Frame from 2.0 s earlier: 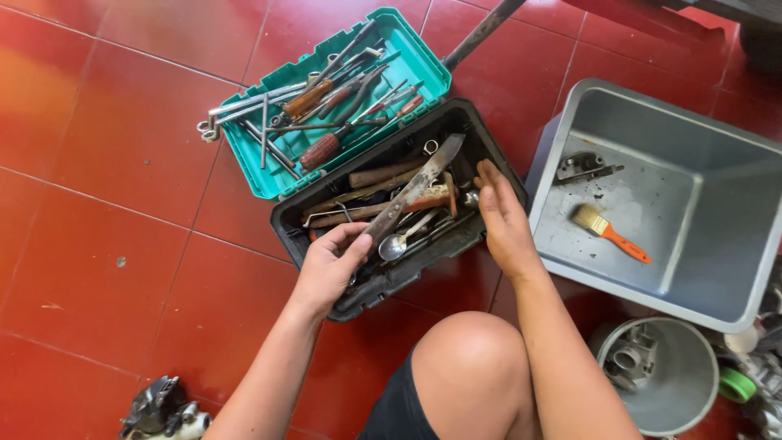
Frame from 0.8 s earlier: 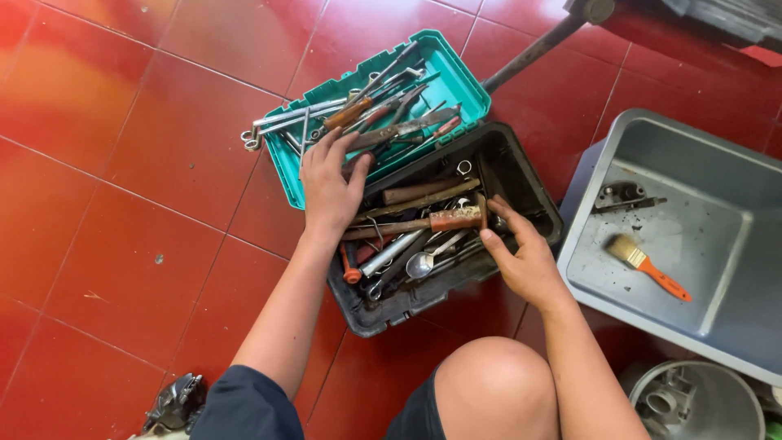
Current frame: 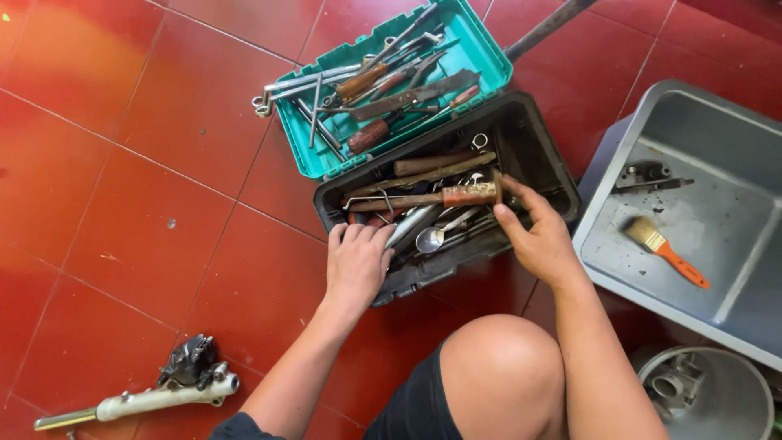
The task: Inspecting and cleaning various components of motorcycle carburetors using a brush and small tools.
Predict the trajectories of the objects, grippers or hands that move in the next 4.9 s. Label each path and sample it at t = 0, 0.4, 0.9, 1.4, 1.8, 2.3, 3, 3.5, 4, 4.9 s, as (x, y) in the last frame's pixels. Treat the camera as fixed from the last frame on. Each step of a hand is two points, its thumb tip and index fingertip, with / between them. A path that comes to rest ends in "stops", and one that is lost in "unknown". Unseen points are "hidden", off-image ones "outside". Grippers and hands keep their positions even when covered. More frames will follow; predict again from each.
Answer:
silver tube socket wrench: (409, 227) (396, 202) (402, 221) (380, 209) (365, 224) stops
metal spoon: (433, 238) (433, 238) (433, 238) (433, 238) (433, 238) (433, 238) (433, 238) (441, 213) (425, 209) (399, 203)
black rubber strip: hidden (414, 237) (414, 234) (415, 232) (415, 230) (403, 247) (390, 196) stops
left hand: (392, 253)/(392, 226) (384, 192)/(375, 183) (408, 260)/(407, 237) (399, 234)/(400, 219) (400, 260)/(405, 254) (397, 234)/(395, 231) (412, 255)/(410, 254) (434, 229)/(432, 181) (440, 251)/(448, 211) (436, 235)/(439, 222)
right hand: (498, 212)/(501, 184) (499, 209)/(503, 181) (500, 210)/(504, 183) (495, 210)/(502, 178) (495, 209)/(503, 177) (495, 212)/(503, 180) (496, 210)/(506, 175) (512, 216)/(508, 179) (510, 222)/(504, 179) (496, 223)/(498, 178)

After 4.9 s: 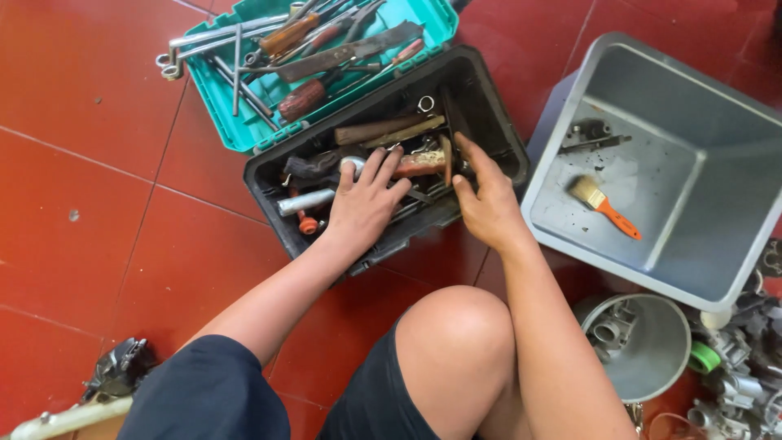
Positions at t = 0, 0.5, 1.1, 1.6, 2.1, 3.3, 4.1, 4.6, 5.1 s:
hammer with orange sleeve: (420, 164) (455, 166) (463, 172) stops
metal spoon: (353, 166) (379, 174) (419, 186) stops
silver carburetor body: (612, 328) (612, 328) (641, 311) (670, 323) (711, 341) (775, 347) (768, 349) (767, 367) (747, 312)
left hand: (394, 200)/(397, 186) (425, 190)/(412, 180) (765, 371)/(772, 344) (716, 324)/(697, 290) (754, 300)/(700, 308) (771, 350)/(721, 305) (780, 398)/(775, 318) (746, 393)/outside (779, 277)/(737, 302)
right hand: (454, 183)/(455, 137) (468, 182)/(488, 135) (606, 331)/(638, 317) (673, 346)/(675, 337) outside outside (774, 379)/(760, 361) (768, 387)/(778, 361) (699, 354)/(695, 338)

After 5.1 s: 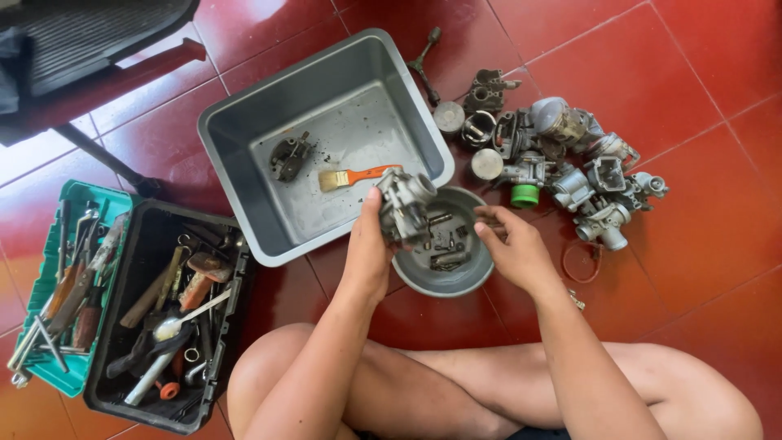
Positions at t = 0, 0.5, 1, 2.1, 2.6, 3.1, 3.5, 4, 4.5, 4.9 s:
silver carburetor body: (404, 207) (409, 180) (285, 186) (340, 184) (318, 191) (309, 188) (289, 178) (279, 182) (255, 181) (284, 176)
orange-handled paintbrush: (357, 176) (357, 176) hidden (412, 210) (386, 220) (362, 222) (316, 213) (372, 198) (370, 190) (378, 162)
left hand: (372, 181)/(409, 198) (378, 182)/(384, 174) (228, 183)/(304, 168) (294, 165)/(329, 164) (287, 171)/(307, 157) (301, 170)/(302, 158) (284, 174)/(280, 169) (277, 197)/(265, 174) (254, 194)/(253, 180) (287, 184)/(265, 175)
right hand: (478, 227)/(477, 214) (422, 215)/(428, 210) (391, 229)/(397, 224) (411, 195)/(408, 167) (388, 214)/(383, 183) (361, 221)/(353, 198) (318, 208)/(309, 176) (366, 188)/(364, 162) (385, 185)/(372, 154) (373, 153)/(375, 131)

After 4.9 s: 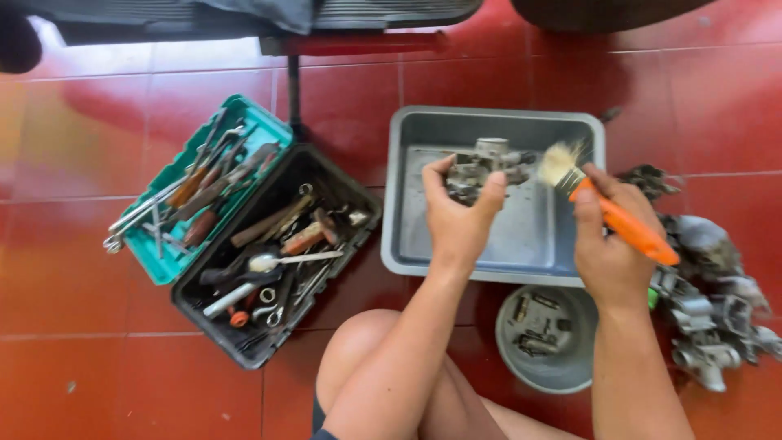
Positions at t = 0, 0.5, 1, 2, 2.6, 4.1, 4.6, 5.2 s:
silver carburetor body: (485, 172) (481, 175) (498, 177) (500, 175) (501, 171) (537, 213) (527, 208) (552, 223)
orange-handled paintbrush: (604, 205) (552, 236) (559, 245) (568, 242) (638, 253) (681, 218) (599, 238) (655, 226)
left hand: (497, 183)/(456, 161) (481, 169)/(455, 164) (483, 169)/(474, 176) (482, 164)/(477, 160) (498, 170)/(482, 148) (567, 266)/(541, 178) (563, 245)/(532, 172) (582, 277)/(559, 187)
right hand: (584, 193)/(589, 176) (530, 225)/(528, 205) (537, 245)/(540, 214) (547, 234)/(548, 219) (646, 246)/(642, 206) (643, 211)/(654, 167) (559, 219)/(555, 214) (625, 213)/(621, 185)

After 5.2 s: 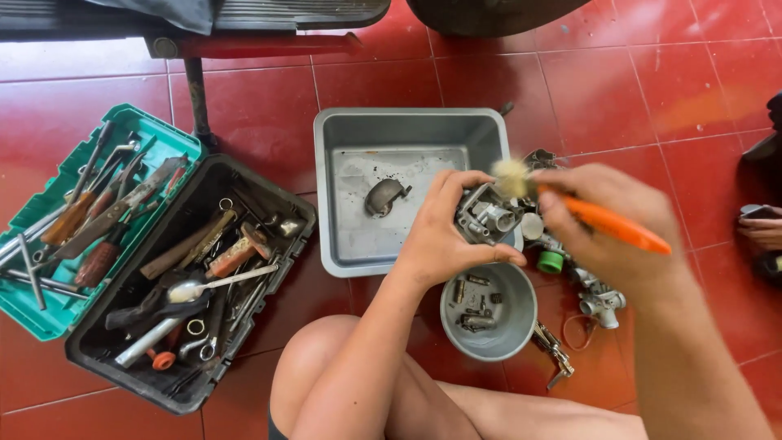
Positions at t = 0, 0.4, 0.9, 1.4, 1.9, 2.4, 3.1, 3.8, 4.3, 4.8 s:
silver carburetor body: (487, 215) (451, 197) (437, 182) (454, 209) (436, 216) (408, 267) (452, 191) (459, 190) (474, 200) (440, 178)
orange-handled paintbrush: (572, 208) (578, 254) (559, 192) (528, 225) (547, 237) (626, 276) (567, 268) (469, 243) (485, 281) (521, 303)
left hand: (519, 261)/(489, 182) (405, 177)/(445, 164) (415, 159)/(420, 164) (427, 178)/(446, 179) (395, 177)/(443, 177) (375, 189)/(455, 249) (414, 161)/(440, 159) (460, 174)/(446, 158) (476, 198)/(476, 163) (404, 157)/(418, 155)
right hand: (547, 199)/(541, 175) (548, 250)/(542, 229) (543, 180)/(544, 158) (504, 211)/(507, 189) (518, 229)/(506, 204) (619, 258)/(586, 239) (556, 260)/(548, 240) (465, 257)/(471, 230) (448, 269)/(462, 275) (501, 266)/(482, 260)

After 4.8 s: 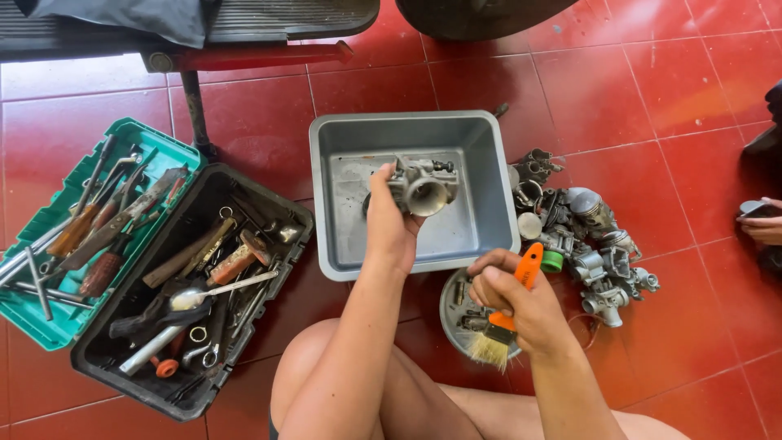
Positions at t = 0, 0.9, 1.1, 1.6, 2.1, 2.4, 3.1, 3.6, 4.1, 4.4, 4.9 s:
silver carburetor body: (424, 186) (423, 186) (425, 185) (422, 192) (418, 189) (436, 199) (440, 192) (436, 196) (437, 194) (405, 189) (418, 194)
orange-handled paintbrush: (508, 308) (473, 254) (467, 258) (473, 247) (457, 257) (477, 256) (491, 251) (471, 271) (494, 241) (533, 230) (468, 255)
left hand: (386, 167)/(402, 164) (387, 180)/(406, 159) (390, 174)/(403, 159) (382, 173)/(400, 163) (378, 171)/(391, 163) (401, 177)/(416, 164) (407, 188)/(420, 155) (405, 189)/(415, 158) (402, 181)/(418, 155) (365, 173)/(379, 165) (400, 179)/(402, 166)
right hand: (487, 272)/(468, 266) (461, 266)/(472, 241) (454, 263)/(463, 248) (458, 260)/(477, 230) (451, 270)/(446, 242) (468, 251)/(450, 222) (502, 241)/(483, 228) (456, 257)/(443, 254) (507, 235)/(486, 214) (559, 236)/(548, 210) (452, 249)/(458, 236)

